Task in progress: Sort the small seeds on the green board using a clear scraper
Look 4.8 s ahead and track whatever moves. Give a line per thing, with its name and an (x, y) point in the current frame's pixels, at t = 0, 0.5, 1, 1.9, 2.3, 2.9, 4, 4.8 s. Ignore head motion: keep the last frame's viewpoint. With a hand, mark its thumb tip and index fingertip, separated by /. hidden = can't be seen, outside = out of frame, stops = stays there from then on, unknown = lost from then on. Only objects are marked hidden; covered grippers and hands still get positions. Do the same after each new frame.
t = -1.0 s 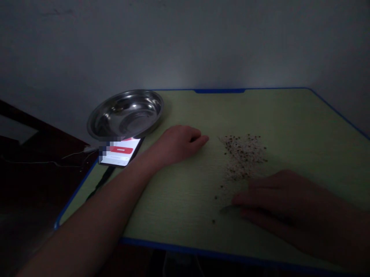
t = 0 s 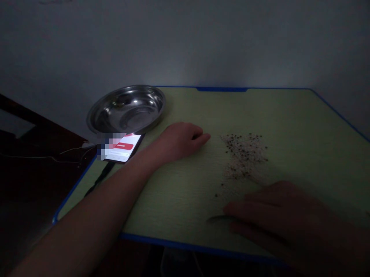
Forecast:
clear plastic scraper: (224, 221) (236, 175) (231, 189) (233, 199) (229, 207) (237, 239) (215, 209) (227, 222)
right hand: (240, 219)/(231, 225) (246, 177)/(236, 179) (235, 185)/(234, 193) (236, 200)/(233, 207) (231, 203)/(237, 213) (238, 233)/(242, 239) (235, 219)/(222, 216) (240, 231)/(228, 243)

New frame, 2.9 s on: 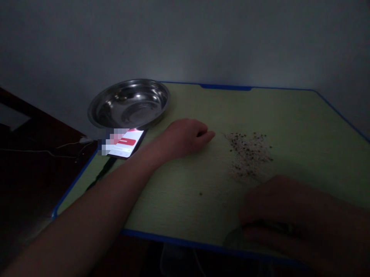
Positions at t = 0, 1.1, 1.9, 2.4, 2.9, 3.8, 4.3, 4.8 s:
clear plastic scraper: (242, 237) (220, 206) (232, 220) (222, 235) (270, 138) (250, 146) (247, 158) (248, 183)
pile of small mixed seeds: (249, 154) (249, 154) (249, 154) (249, 154) (249, 152) (240, 156) (236, 157) (241, 156)
right hand: (243, 230)/(246, 237) (242, 216)/(227, 214) (247, 229)/(233, 241) (223, 223)/(221, 240) (274, 133)/(265, 137) (249, 141)/(241, 142) (245, 152)/(236, 154) (249, 175)/(247, 183)

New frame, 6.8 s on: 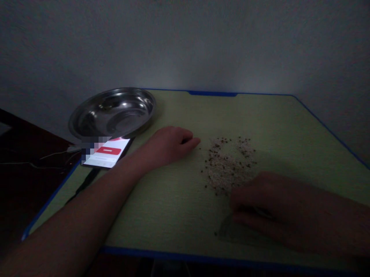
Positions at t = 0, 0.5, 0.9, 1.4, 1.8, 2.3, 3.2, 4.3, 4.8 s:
clear plastic scraper: (240, 230) (239, 240) (233, 215) (234, 219) (241, 182) (236, 180) (234, 197) (236, 187) (236, 186)
right hand: (236, 217)/(246, 226) (233, 229)/(242, 236) (228, 203)/(244, 214) (231, 214)/(245, 226) (237, 172)/(245, 179) (233, 170)/(233, 176) (230, 190)/(238, 197) (231, 176)/(234, 183) (230, 176)/(232, 182)

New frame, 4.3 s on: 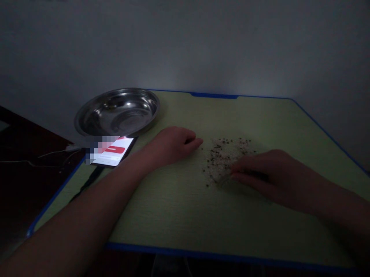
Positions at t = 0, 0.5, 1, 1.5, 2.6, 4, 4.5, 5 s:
clear plastic scraper: (238, 185) (238, 184) (238, 190) (234, 208) (216, 239) (244, 163) (224, 181) (244, 164)
right hand: (233, 175)/(235, 182) (233, 175)/(234, 181) (232, 181)/(238, 188) (230, 200)/(234, 206) (209, 230)/(222, 236) (240, 153)/(241, 158) (223, 174)/(227, 178) (238, 157)/(243, 160)

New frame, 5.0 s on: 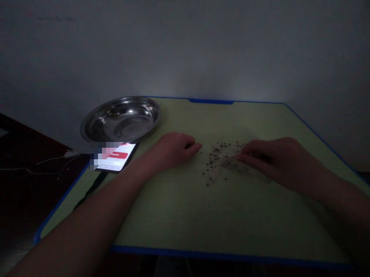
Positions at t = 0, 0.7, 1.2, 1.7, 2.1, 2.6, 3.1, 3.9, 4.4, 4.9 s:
clear plastic scraper: (241, 167) (238, 194) (229, 229) (220, 209) (237, 172) (232, 180) (239, 189) (224, 237) (236, 186) (234, 196)
right hand: (235, 160)/(240, 163) (229, 182)/(244, 189) (223, 214)/(235, 222) (219, 201)/(235, 213) (232, 163)/(243, 170) (227, 170)/(239, 178) (231, 179)/(249, 185) (219, 223)/(230, 231) (234, 176)/(251, 184) (227, 184)/(244, 192)

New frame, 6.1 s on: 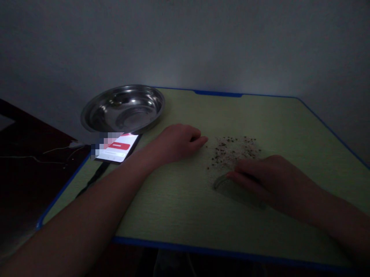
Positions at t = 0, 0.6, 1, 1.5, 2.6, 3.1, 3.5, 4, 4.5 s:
clear plastic scraper: (234, 187) (234, 183) (235, 190) (239, 192) (238, 185) (232, 192) (231, 211) (212, 197) (217, 202)
right hand: (230, 174)/(249, 186) (232, 173)/(248, 183) (230, 179)/(248, 189) (231, 177)/(248, 188) (233, 174)/(251, 185) (227, 182)/(244, 192) (227, 199)/(246, 210) (211, 188)/(223, 199) (214, 189)/(229, 196)

